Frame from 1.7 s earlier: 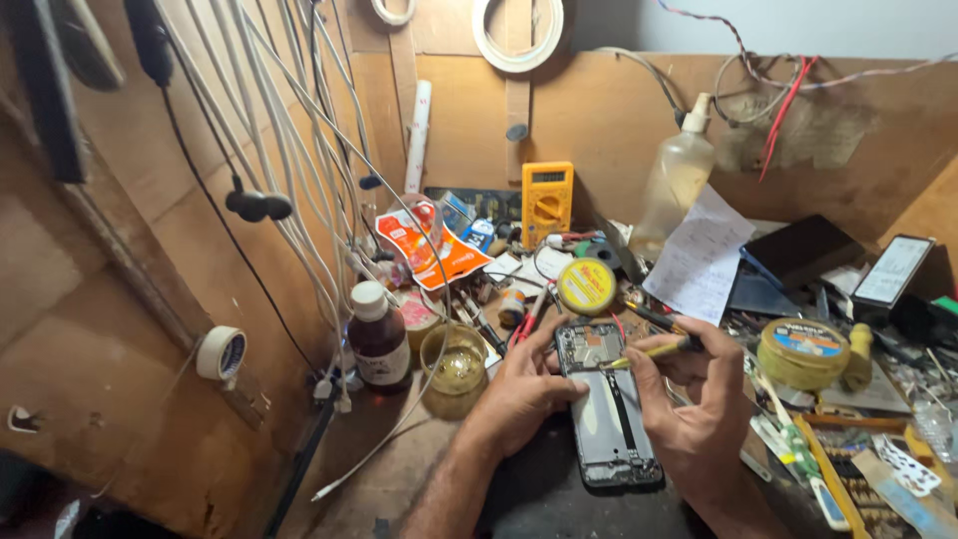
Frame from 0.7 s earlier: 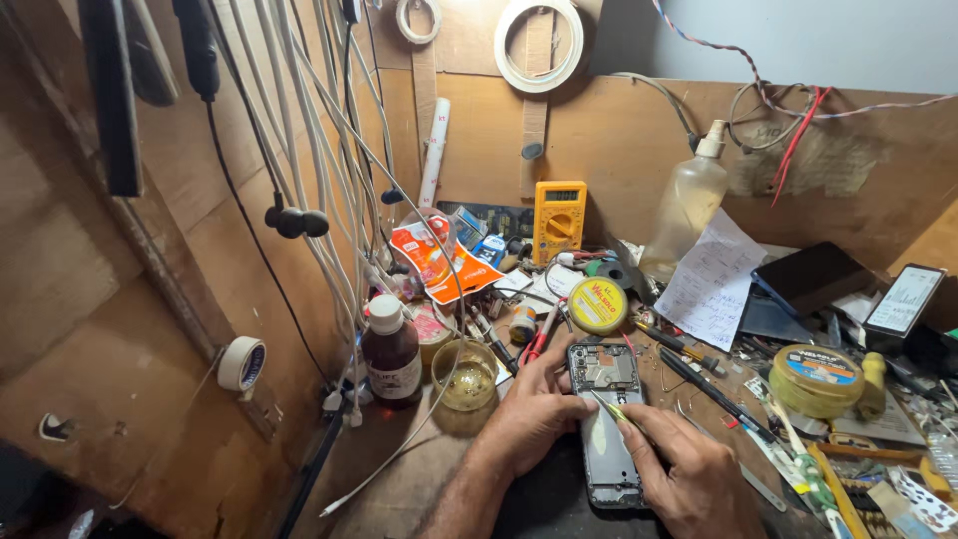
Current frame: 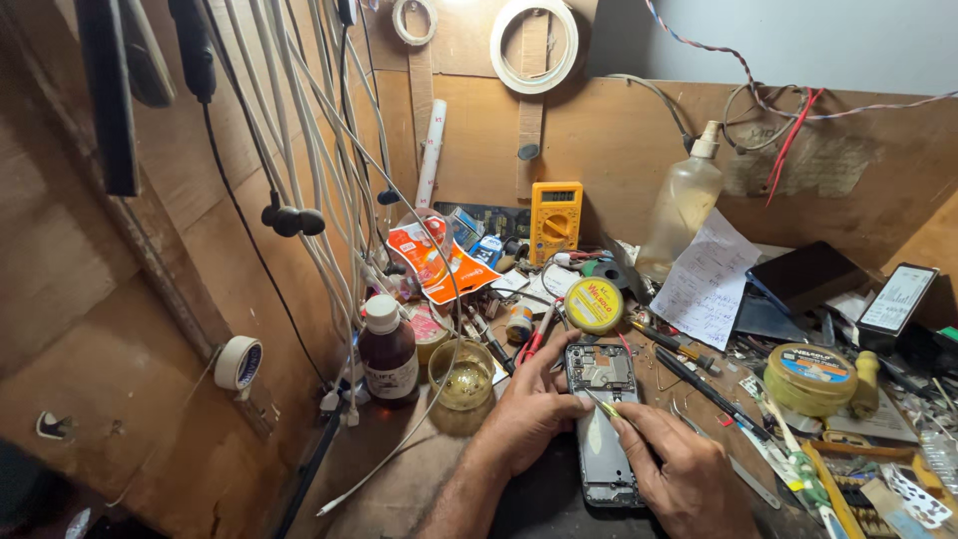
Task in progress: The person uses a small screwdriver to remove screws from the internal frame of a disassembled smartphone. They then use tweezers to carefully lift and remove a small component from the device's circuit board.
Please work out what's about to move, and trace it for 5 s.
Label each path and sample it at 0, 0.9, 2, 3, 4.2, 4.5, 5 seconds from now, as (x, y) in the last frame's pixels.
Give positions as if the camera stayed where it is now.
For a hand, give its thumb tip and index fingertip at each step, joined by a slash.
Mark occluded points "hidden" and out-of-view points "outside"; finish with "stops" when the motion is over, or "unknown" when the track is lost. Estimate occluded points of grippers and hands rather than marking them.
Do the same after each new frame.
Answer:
small yellow screwdriver: (626, 425) (623, 419) (626, 422) (628, 422) (671, 428) (672, 423) (648, 428)
right hand: (622, 430)/(620, 406) (622, 427)/(623, 403) (624, 427)/(625, 407) (627, 424)/(628, 406) (653, 421)/(658, 403) (654, 411)/(657, 396) (637, 430)/(641, 411)

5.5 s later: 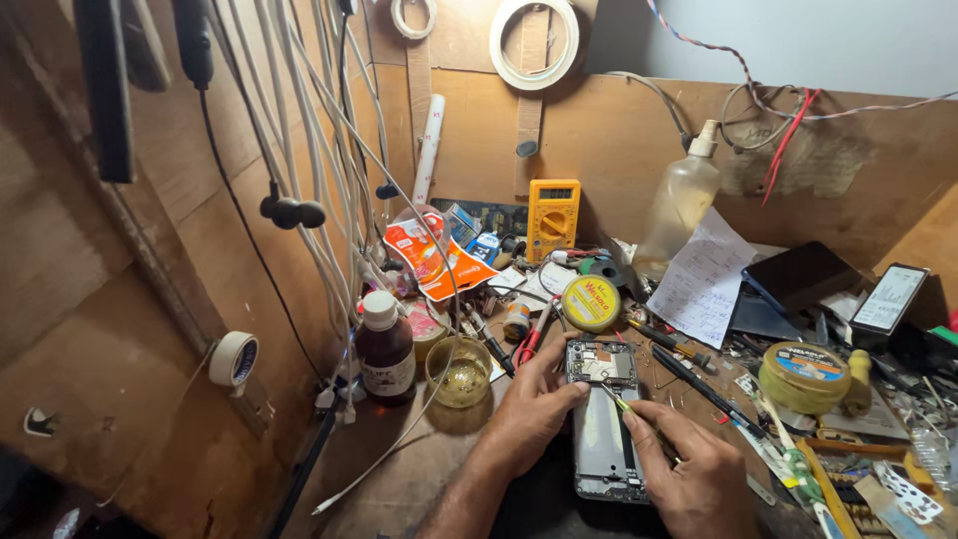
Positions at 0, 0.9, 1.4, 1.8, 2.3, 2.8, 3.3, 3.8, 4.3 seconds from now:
small yellow screwdriver: (644, 424) (647, 420) (646, 420) (646, 421) (703, 407) (717, 337) (694, 326) stops
left hand: (588, 387)/(586, 333) (589, 388)/(590, 330) (589, 387)/(588, 327) (588, 386)/(586, 326) (583, 383)/(577, 342) (591, 386)/(599, 347) (596, 389)/(612, 350) (598, 390)/(617, 351) (596, 391)/(595, 346)
right hand: (631, 422)/(637, 402) (642, 417)/(640, 400) (643, 418)/(643, 402) (638, 416)/(639, 399) (685, 404)/(688, 385) (711, 342)/(707, 328) (681, 326)/(681, 317) (675, 337)/(675, 329) (684, 322)/(679, 321)

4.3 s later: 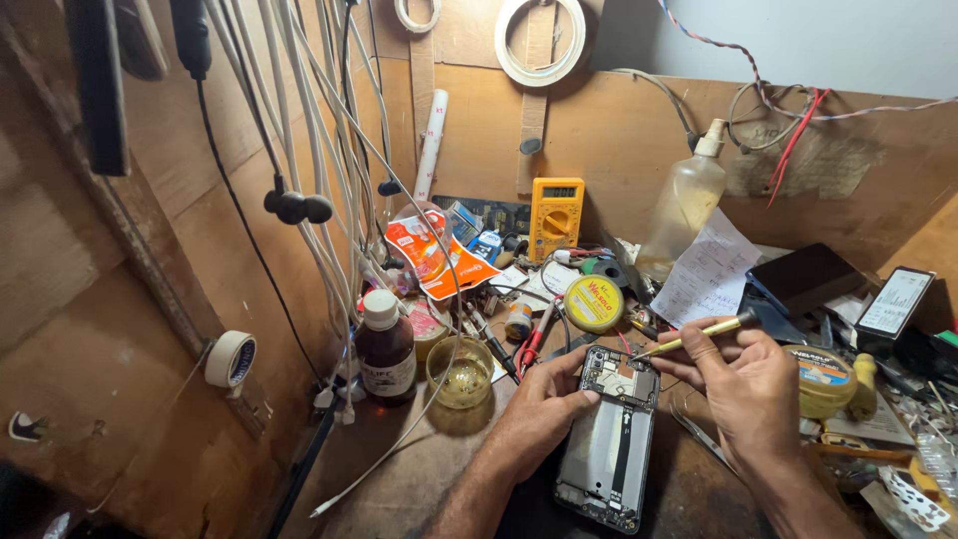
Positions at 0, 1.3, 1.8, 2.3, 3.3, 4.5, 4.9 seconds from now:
disassembled smartphone: (609, 437) (613, 434) (611, 412) (598, 414) stops
small yellow screwdriver: (699, 334) (680, 334) (648, 378) (595, 365) (587, 363) (584, 363) (592, 364)
left hand: (596, 396)/(595, 350) (594, 395)/(602, 364) (585, 374)/(569, 318) stops
right hand: (687, 328)/(682, 327) (668, 333)/(672, 330) (651, 379)/(637, 367) (598, 363)/(598, 355) (577, 371)/(590, 363) (586, 362)/(594, 389) (594, 362)/(599, 380)

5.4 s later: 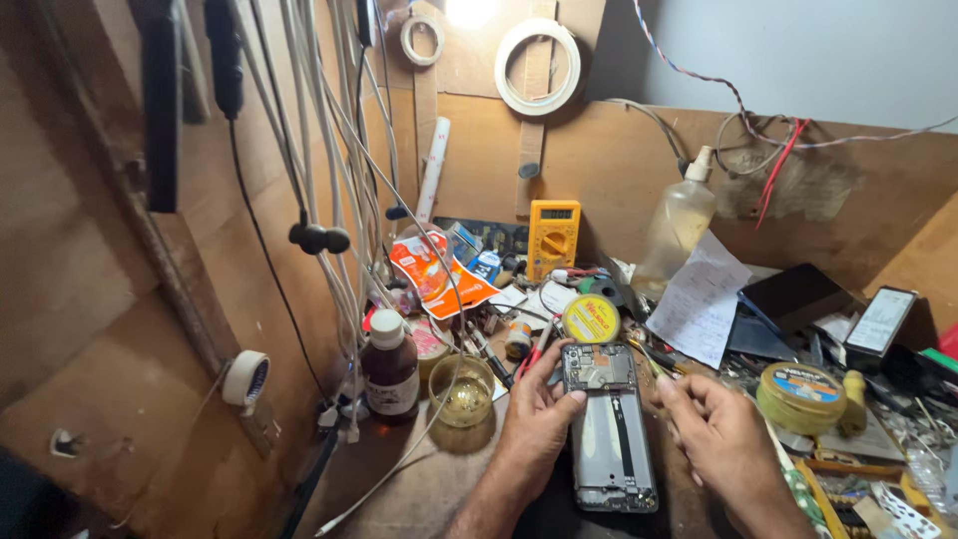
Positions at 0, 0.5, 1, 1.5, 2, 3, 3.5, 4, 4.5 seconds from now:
small yellow screwdriver: (663, 380) (669, 395) (665, 419) (659, 422) (654, 425) (650, 427) (652, 427) (666, 423) (659, 420)
right hand: (662, 384)/(656, 411) (659, 397)/(660, 405) (651, 412)/(662, 420) (643, 411)/(657, 420) (640, 415)/(657, 440) (643, 424)/(646, 438) (642, 421)/(647, 434) (647, 411)/(656, 420) (644, 409)/(661, 432)

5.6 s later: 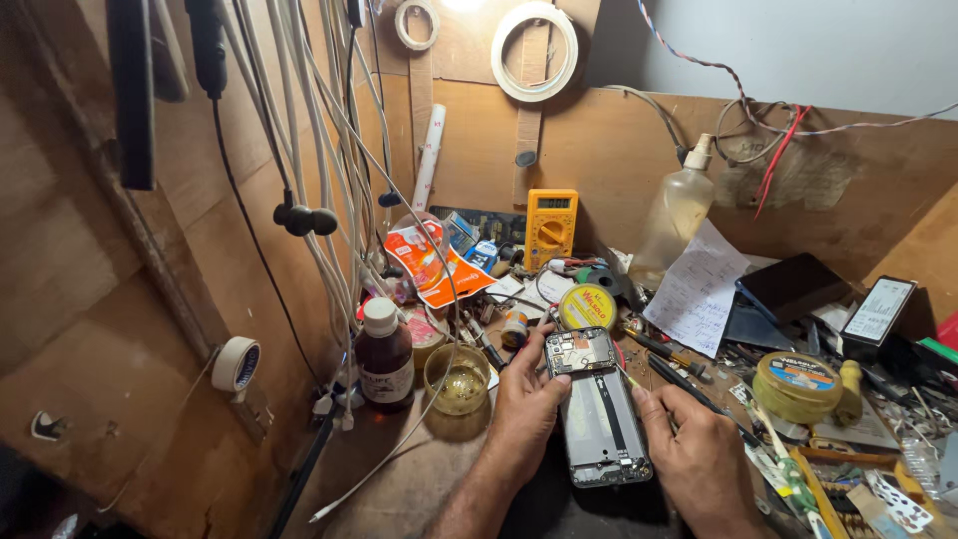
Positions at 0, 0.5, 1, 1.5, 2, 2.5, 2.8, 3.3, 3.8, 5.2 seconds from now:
disassembled smartphone: (596, 407) (599, 403) (599, 409) (601, 408) (601, 410) (607, 421) (607, 420) (624, 415) (635, 423) (607, 407)
small yellow screwdriver: (647, 398) (645, 389) (661, 406) (670, 403) (673, 412) (664, 405) (650, 409) (669, 399) (683, 406) (674, 390)
left hand: (567, 381)/(556, 326) (570, 381)/(554, 323) (571, 383)/(558, 324) (578, 380)/(569, 320) (576, 381)/(562, 324) (577, 384)/(584, 366) (579, 380)/(580, 378) (587, 385)/(597, 373) (580, 372)/(591, 386) (580, 381)/(584, 351)
right hand: (641, 392)/(648, 414) (642, 392)/(647, 421) (649, 397)/(655, 405) (650, 396)/(666, 391) (659, 402)/(674, 406) (654, 408)/(659, 420) (633, 413)/(646, 426) (652, 397)/(645, 423) (663, 409)/(654, 434) (646, 391)/(629, 392)

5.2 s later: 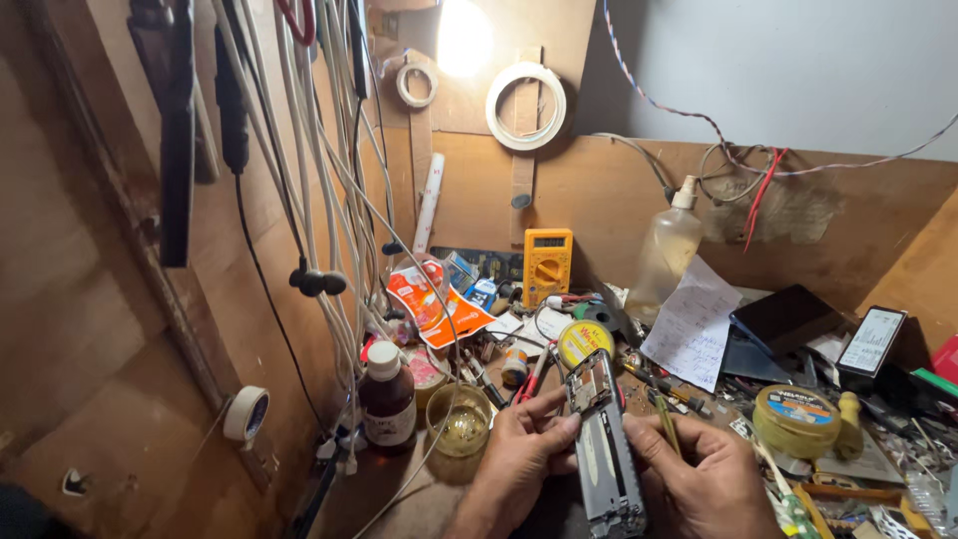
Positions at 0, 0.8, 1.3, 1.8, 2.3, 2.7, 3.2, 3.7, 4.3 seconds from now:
disassembled smartphone: (605, 446) (584, 439) (599, 464) (593, 468) (581, 480) (587, 481) stops
small yellow screwdriver: (669, 428) (636, 411) (669, 450) (662, 451) (652, 469) (669, 491) (674, 480) stops
black tweezers: (677, 407) (677, 407) (677, 407) (677, 407) (677, 407) (677, 407) (677, 407) (661, 408) (745, 437)
left hand: (576, 420)/(581, 390) (576, 419)/(584, 404) (565, 403)/(580, 407) (570, 407)/(574, 405) (575, 418)/(571, 395) (582, 420)/(573, 394) (571, 419)/(565, 394) stops
right hand: (641, 430)/(626, 431) (592, 410)/(597, 426) (638, 457)/(625, 461) (633, 464)/(618, 467) (623, 478)/(612, 488) (667, 503)/(663, 480) (644, 425)/(666, 419) (655, 421)/(674, 428) (711, 405)/(716, 402)

